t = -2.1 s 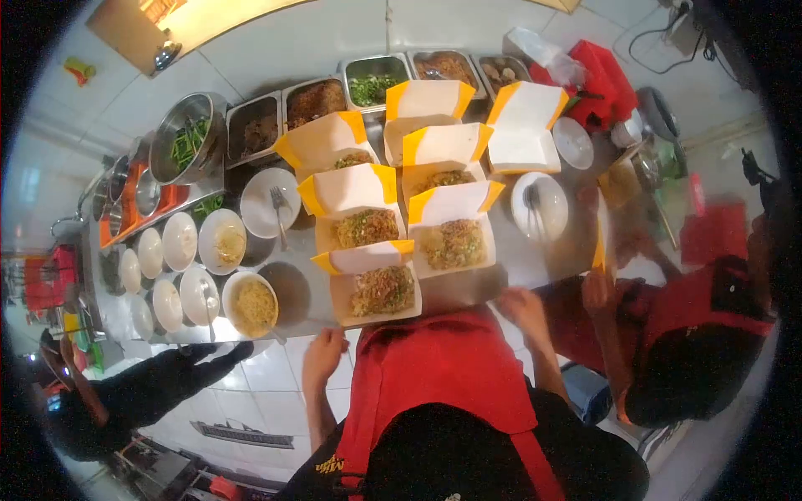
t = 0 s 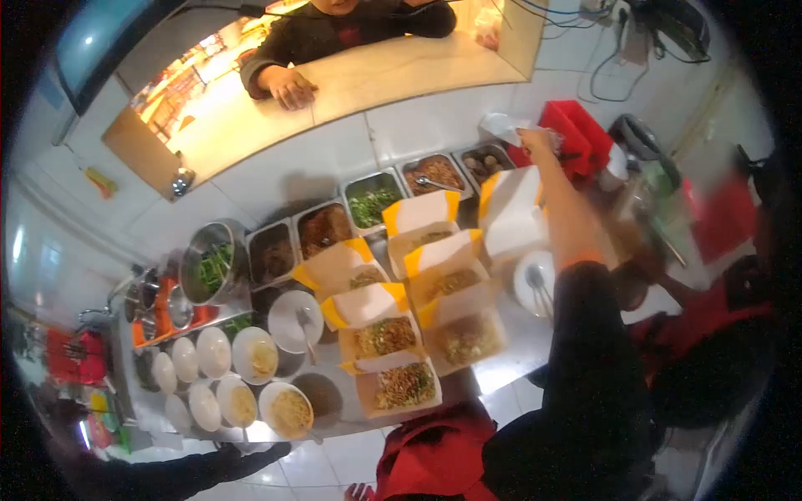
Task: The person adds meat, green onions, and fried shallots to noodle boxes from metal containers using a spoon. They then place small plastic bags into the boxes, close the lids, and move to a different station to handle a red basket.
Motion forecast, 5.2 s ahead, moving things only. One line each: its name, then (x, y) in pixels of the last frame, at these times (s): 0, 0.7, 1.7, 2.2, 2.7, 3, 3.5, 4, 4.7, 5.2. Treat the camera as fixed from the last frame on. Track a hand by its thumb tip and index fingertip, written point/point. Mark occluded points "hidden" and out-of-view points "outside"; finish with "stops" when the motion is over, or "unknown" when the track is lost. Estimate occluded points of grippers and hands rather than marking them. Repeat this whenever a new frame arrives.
bunch of thin plastic bags: (509, 128) (464, 268) (363, 477) (380, 486) (415, 454) (392, 447) (376, 445) (373, 452) (363, 445) (321, 459)
small clear plastic bag: hidden hidden hidden (312, 410) (321, 368) stops
left hand: (346, 486)/(352, 483) (347, 442)/(375, 414) (315, 478)/(339, 437) (303, 425)/(312, 414) (324, 403)/(318, 393) (371, 444)/(389, 427) (362, 438)/(364, 423) (356, 437)/(367, 430) (346, 439)/(353, 431) (313, 451)/(291, 434)
right hand: (516, 127)/(520, 134) (477, 305)/(458, 295) (395, 451)/(382, 450) (399, 476)/(402, 465) (432, 442)/(426, 432) (408, 432)/(404, 426) (392, 436)/(396, 434) (387, 444)/(383, 433) (393, 429)/(392, 417) (423, 414)/(421, 410)

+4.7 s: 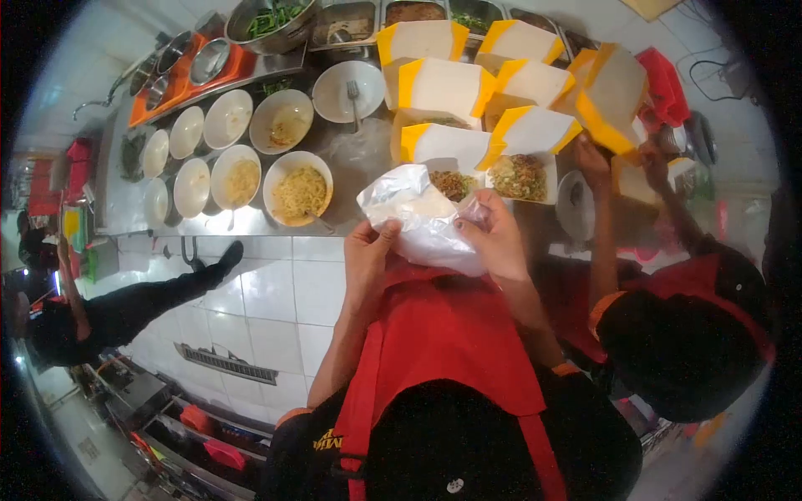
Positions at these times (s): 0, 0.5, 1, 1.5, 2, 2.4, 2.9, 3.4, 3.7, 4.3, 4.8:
bunch of thin plastic bags: (422, 219) (343, 240) (432, 241) (457, 246) (353, 253) (406, 297) (384, 314) (400, 273) (408, 236) (378, 247) (375, 264)
small clear plastic bag: hidden (474, 221) (471, 240) (483, 257) (492, 233) (459, 263) (445, 246) (451, 231) (436, 189) (432, 195) (437, 195)
left hand: (393, 214)/(400, 210) (337, 226)/(314, 198) (441, 248)/(430, 233) (447, 246)/(443, 245) (324, 238)/(324, 220) (422, 261)/(419, 234) (397, 273)/(395, 287) (398, 221)/(400, 226) (403, 185)/(391, 195) (386, 202)/(380, 205) (353, 241)/(355, 239)
right hand: (457, 216)/(458, 201) (497, 208)/(494, 204) (463, 231)/(464, 229) (473, 237)/(475, 235) (511, 212)/(503, 211) (442, 237)/(445, 237) (453, 228)/(464, 236) (464, 206)/(469, 200) (473, 183)/(472, 170) (433, 208)/(431, 186) (425, 209)/(434, 182)

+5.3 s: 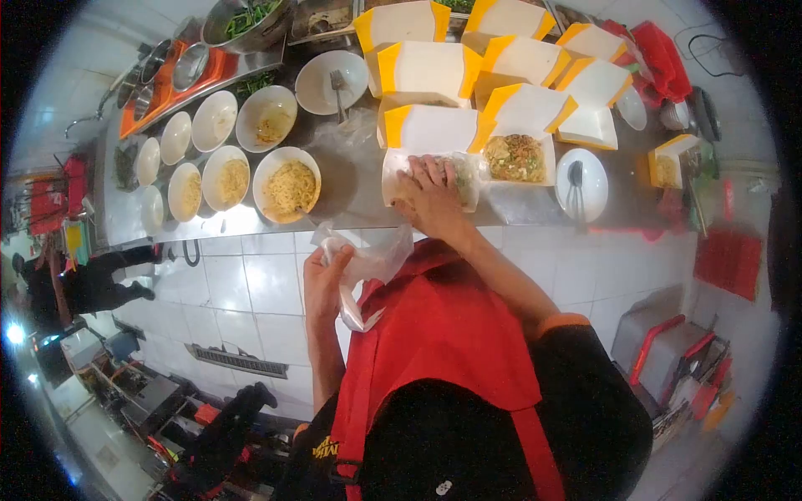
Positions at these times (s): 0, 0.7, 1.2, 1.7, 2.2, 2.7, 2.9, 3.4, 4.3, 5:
bunch of thin plastic bags: (363, 266) (403, 267) (501, 232) (486, 216) (494, 197) (527, 175) (540, 169) (547, 164) (570, 152) (581, 150)
small clear plastic bag: hidden (501, 224) (600, 191) (573, 160) (552, 144) (579, 110) stops
left hand: (348, 245)/(349, 243) (407, 234)/(410, 232) (514, 205)/(512, 206) (489, 157)/(468, 161) (490, 150)/(465, 150) (508, 141)/(508, 138) (528, 140)/(521, 132) (537, 155)/(531, 152) (559, 141)/(561, 144) (576, 139)/(572, 141)
right hand: (398, 201)/(405, 175) (508, 219)/(509, 195) (574, 187)/(554, 161) (568, 147)/(569, 133) (518, 163)/(512, 147) (542, 151)/(529, 150) (555, 140)/(548, 148) (568, 132)/(569, 136) (574, 145)/(570, 134) (582, 139)/(579, 134)

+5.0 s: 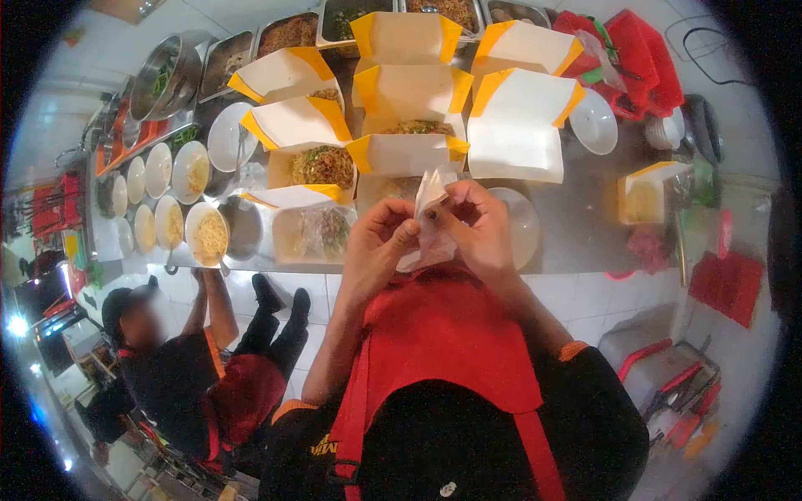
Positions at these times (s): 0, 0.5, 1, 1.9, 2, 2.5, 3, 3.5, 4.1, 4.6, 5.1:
bunch of thin plastic bags: (430, 223) (430, 219) (421, 214) (439, 243) (441, 240) (401, 206) (401, 252) (399, 259) (400, 259) stops
small clear plastic bag: hidden hidden hidden (474, 239) (481, 226) (496, 199) (490, 147) (390, 138) (392, 137) (400, 142) (399, 142)
yellow and white noodle box: (407, 178) (407, 178) (407, 178) (407, 178) (407, 178) (407, 178) (414, 198) (407, 196) stops
left hand: (414, 214)/(418, 212) (416, 212)/(417, 213) (414, 205)/(416, 208) (445, 219)/(438, 189) (439, 208)/(428, 195) (409, 151)/(396, 140) (406, 214)/(408, 194) (407, 217)/(404, 197) stops
right hand: (436, 206)/(437, 198) (438, 204)/(433, 198) (431, 207)/(425, 203) (474, 202)/(468, 201) (479, 193)/(470, 192) (531, 168)/(527, 168) (468, 100)/(465, 111) (397, 116)/(410, 113) (417, 131)/(414, 116) (432, 145)/(429, 140) (409, 160)/(392, 149)

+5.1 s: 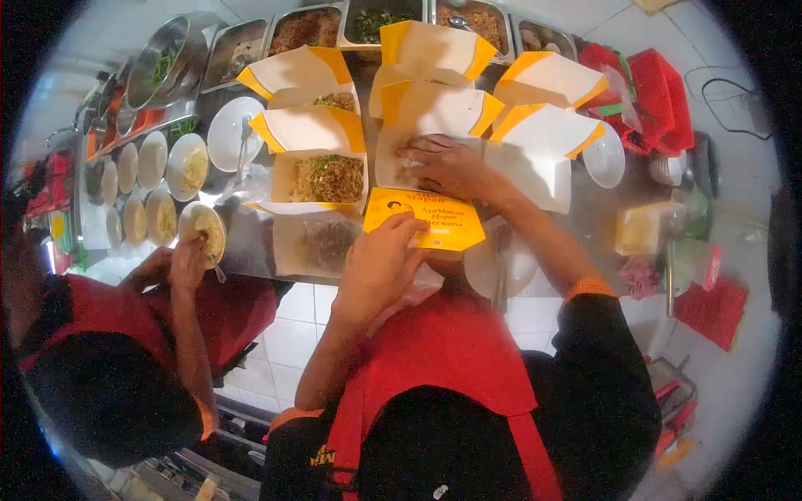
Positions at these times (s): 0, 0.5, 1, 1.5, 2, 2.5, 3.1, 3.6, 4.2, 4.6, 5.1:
bunch of thin plastic bags: (420, 286) (392, 228) (437, 227) (439, 239) (438, 247) (439, 246) (440, 259) (430, 262) (429, 264) stops
small clear plastic bag: (417, 163) (428, 148) stops
yellow and white noodle box: (425, 225) (426, 218) (428, 206) stops
left hand: (424, 248)/(420, 225) (372, 189)/(354, 165) (407, 216)/(408, 200) (425, 216)/(420, 212) (414, 221)/(424, 222) (422, 222)/(423, 212) (436, 230)/(431, 226) (434, 240)/(433, 239) (429, 246)/(423, 241) (425, 244)/(421, 239) (424, 240)/(424, 240)
right hand: (424, 181)/(408, 169) (454, 229)/(453, 217) (471, 208)/(464, 197) (473, 219)/(481, 197) (459, 211)/(463, 203) (465, 210)/(468, 201) (453, 221)/(457, 216) (458, 222)/(455, 222) (446, 240)/(453, 211) (447, 246)/(462, 226) (442, 241)/(442, 234)

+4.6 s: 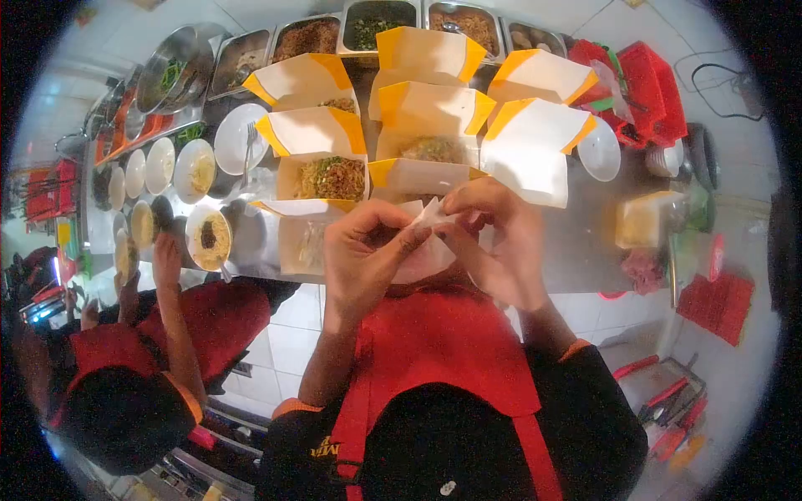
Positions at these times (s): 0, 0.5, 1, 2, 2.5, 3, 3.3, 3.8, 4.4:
bunch of thin plastic bags: (424, 244) (422, 247) (263, 296) (334, 292) (336, 330) (331, 330) (332, 330) (329, 329) (317, 294)
small clear plastic bag: hidden hidden (524, 177) (400, 180) (332, 183) (324, 181) stops
yellow and white noodle box: (309, 238) (309, 238) (309, 238) (295, 243) (295, 253) (301, 251) (307, 250) (312, 249) (305, 238)
left hand: (421, 226)/(417, 222) (419, 221)/(420, 222) (272, 234)/(256, 216) (330, 236)/(315, 214) (334, 257)/(323, 245) (331, 257)/(322, 244) (334, 255)/(322, 244) (333, 254)/(321, 242) (316, 237)/(304, 220)
right hand: (441, 225)/(453, 204) (437, 220)/(435, 213) (593, 143)/(598, 131) (367, 144)/(358, 130) (305, 171)/(309, 153) (329, 196)/(319, 188) (328, 197)/(324, 192) (309, 201)/(306, 191) (309, 188)/(303, 172)

